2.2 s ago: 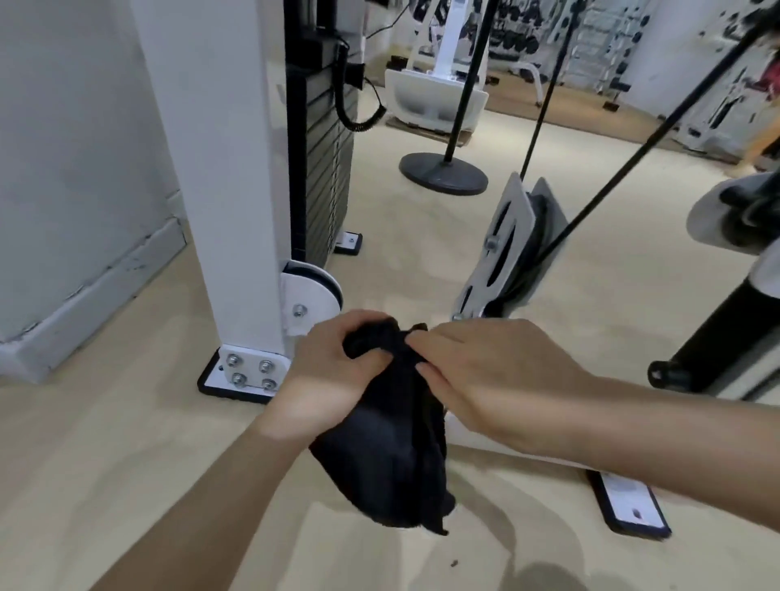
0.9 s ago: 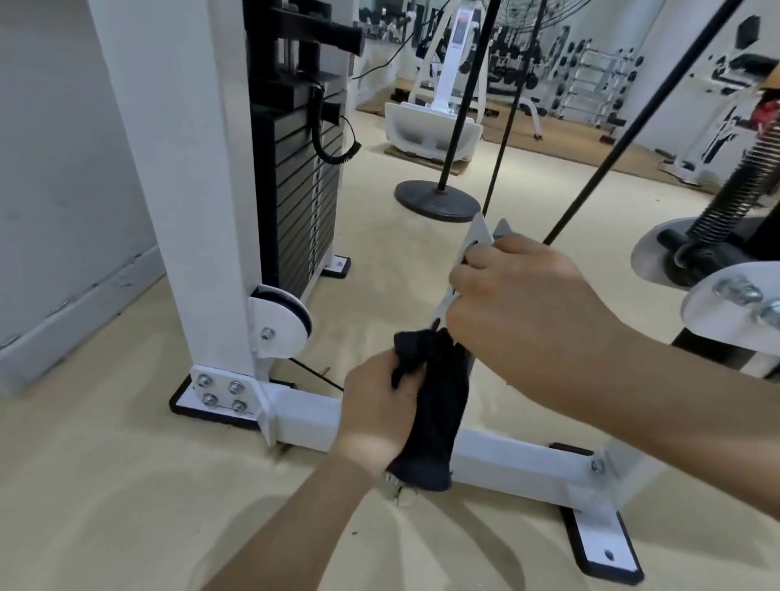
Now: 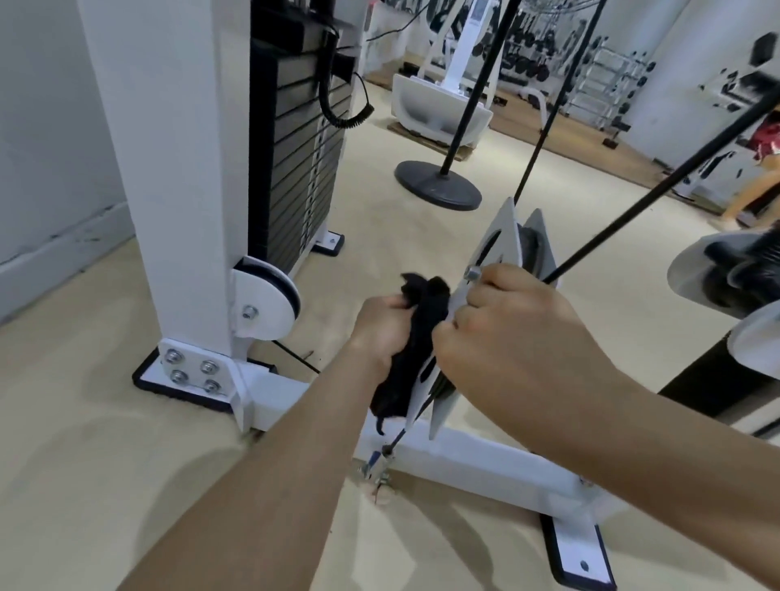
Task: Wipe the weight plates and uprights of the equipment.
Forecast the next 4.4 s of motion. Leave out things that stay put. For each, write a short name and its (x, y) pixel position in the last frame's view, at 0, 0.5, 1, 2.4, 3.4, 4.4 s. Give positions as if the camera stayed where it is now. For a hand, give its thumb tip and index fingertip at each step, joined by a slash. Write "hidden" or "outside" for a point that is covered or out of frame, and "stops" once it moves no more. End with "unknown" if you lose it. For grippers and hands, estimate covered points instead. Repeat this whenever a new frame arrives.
black cleaning cloth: (414, 341) (391, 432) (400, 528) (521, 288) (505, 278) (427, 389)
left hand: (420, 318)/(433, 329) (407, 373)/(413, 384) (413, 401)/(432, 387) (529, 265)/(537, 253) (577, 278)/(530, 223) (531, 244)/(513, 214)

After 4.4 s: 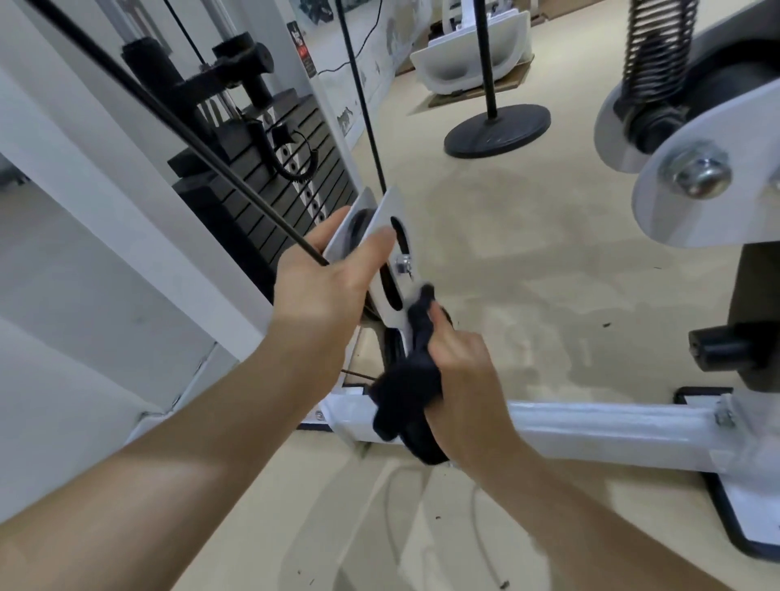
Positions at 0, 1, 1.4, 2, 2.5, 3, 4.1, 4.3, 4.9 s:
black cleaning cloth: (411, 384) (458, 426) (447, 456) (474, 311) (473, 351) (434, 441) (381, 303) (285, 362) (215, 345)
left hand: (389, 231)/(377, 206) (425, 363)/(400, 346) (401, 341)/(394, 326) (396, 298)/(396, 337) (416, 318)/(391, 307) (410, 317)/(395, 317) (350, 313)/(384, 285) (283, 358)/(295, 361) (232, 359)/(213, 347)
right hand: (423, 365)/(415, 316) (476, 429)/(449, 360) (461, 400)/(453, 379) (459, 303)/(454, 285) (473, 335)/(465, 347) (441, 393)/(434, 384) (341, 427)/(338, 432) (252, 434)/(256, 437) (229, 361)/(226, 346)

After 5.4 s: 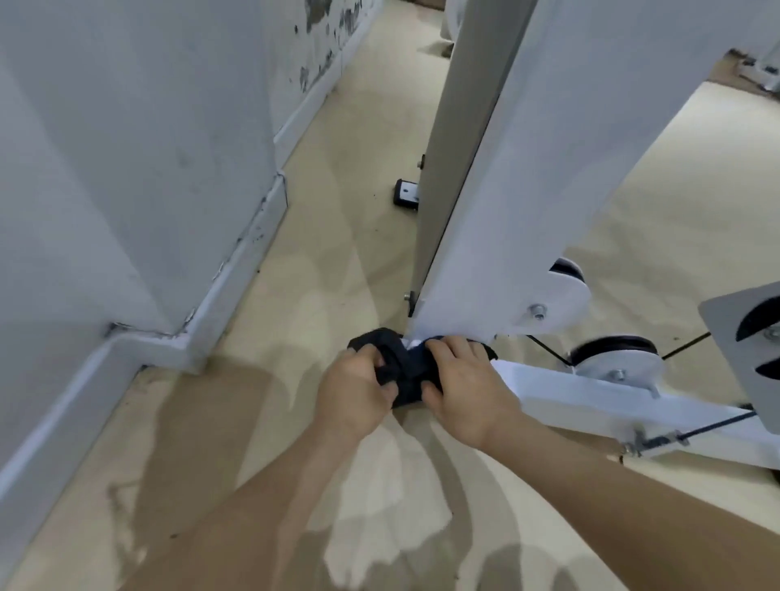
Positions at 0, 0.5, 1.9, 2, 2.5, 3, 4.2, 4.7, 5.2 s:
black cleaning cloth: (400, 363) (391, 357) (371, 411) (380, 409) (411, 395) (421, 359) (478, 396) (471, 410) (481, 397)
left hand: (386, 382)/(383, 370) (396, 380)/(401, 340) (360, 410)/(364, 400) (373, 393)/(379, 385) (413, 385)/(422, 372) (429, 366)/(433, 344) (489, 393)/(502, 404) (469, 412)/(488, 399) (488, 400)/(497, 390)
right hand: (425, 381)/(422, 350) (405, 417)/(409, 384) (402, 401)/(403, 374) (417, 393)/(412, 383) (429, 392)/(422, 371) (443, 361)/(434, 353) (510, 394)/(511, 398) (498, 401)/(487, 396) (501, 401)/(509, 406)

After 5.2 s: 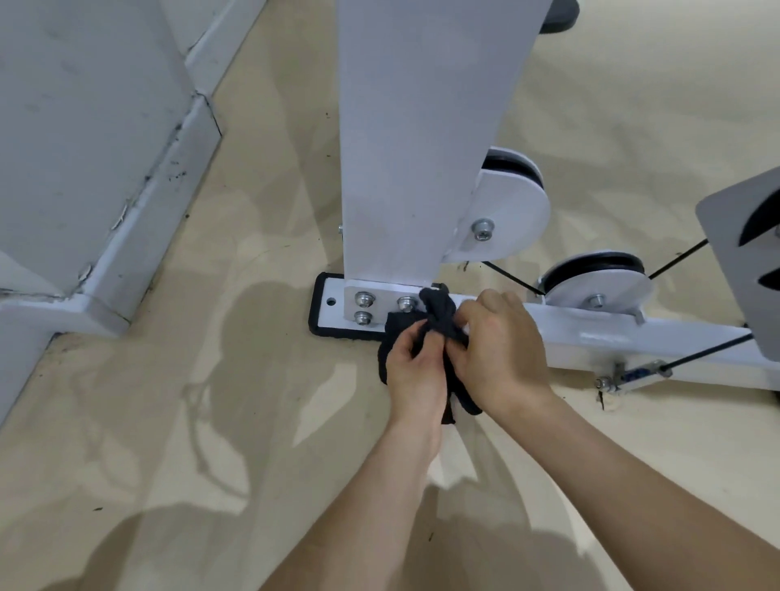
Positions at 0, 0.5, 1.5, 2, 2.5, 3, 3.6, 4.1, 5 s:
black cleaning cloth: (433, 335) (412, 245) (538, 183) (359, 172) (436, 62) hidden hidden hidden hidden
left hand: (441, 338)/(451, 325) (410, 256)/(395, 218) (539, 227)/(553, 181) (327, 145)/(315, 179) (390, 75)/(365, 108) unknown
right hand: (457, 338)/(464, 342) (434, 219)/(415, 217) (526, 256)/(526, 254) (402, 186)/(410, 190) (408, 68)/(495, 13) unknown

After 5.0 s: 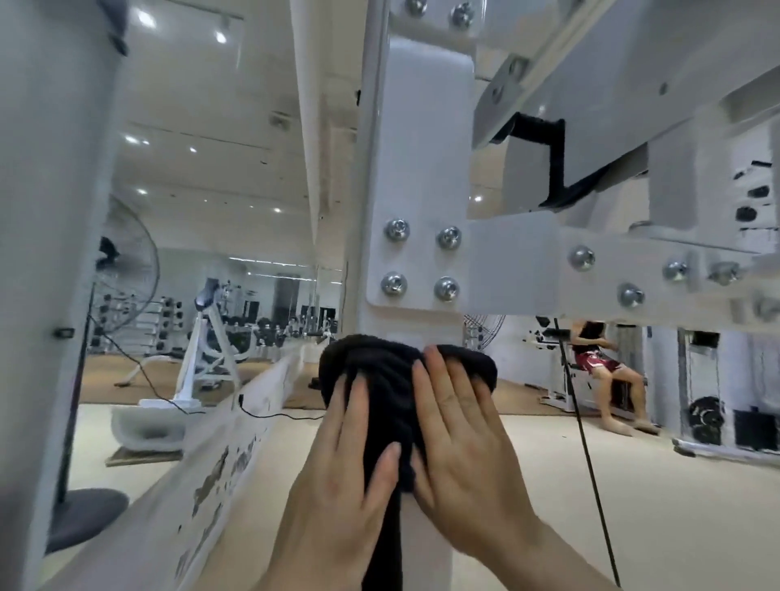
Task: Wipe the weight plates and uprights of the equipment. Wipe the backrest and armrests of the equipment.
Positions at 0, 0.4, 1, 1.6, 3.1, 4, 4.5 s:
black cleaning cloth: (390, 408) (407, 378) (400, 394) (403, 337) (533, 257) (609, 288) (659, 301)
left hand: (400, 439)/(366, 365) (382, 411)/(406, 342) (389, 349)/(409, 331) (402, 286)/(415, 240) (507, 268)/(496, 214) (593, 262)/(599, 232) (659, 288)/(660, 245)
right hand: (411, 431)/(423, 358) (417, 413)/(411, 355) (455, 352)/(434, 346) (466, 269)/(448, 277) (631, 276)/(577, 249) (661, 312)/(641, 254) (717, 358)/(701, 302)

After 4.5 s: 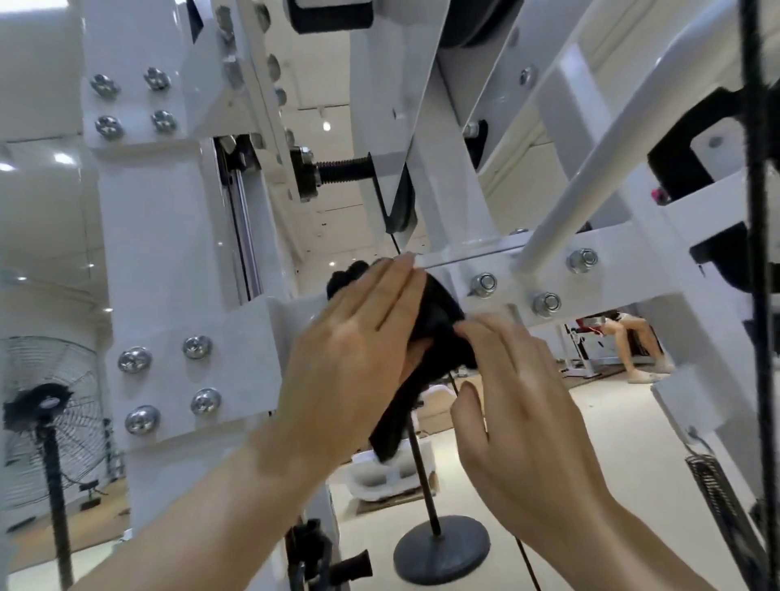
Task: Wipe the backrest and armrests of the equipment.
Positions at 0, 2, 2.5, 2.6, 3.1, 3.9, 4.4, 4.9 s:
black cleaning cloth: (427, 335) (422, 157) (441, 203) (434, 217) (436, 228) (436, 248) (439, 283) (448, 318)
left hand: (417, 324)/(412, 276) (367, 279)/(337, 298) (372, 272)/(344, 286) (373, 272)/(345, 294) (391, 293)/(389, 242) (415, 252)/(400, 261) (429, 328)/(401, 277) (413, 326)/(391, 264)
right hand: (476, 387)/(454, 328) (421, 160)/(418, 139) (405, 224)/(402, 224) (404, 240)/(401, 242) (438, 231)/(429, 197) (438, 276)/(426, 227) (460, 306)/(432, 259) (460, 346)/(439, 303)

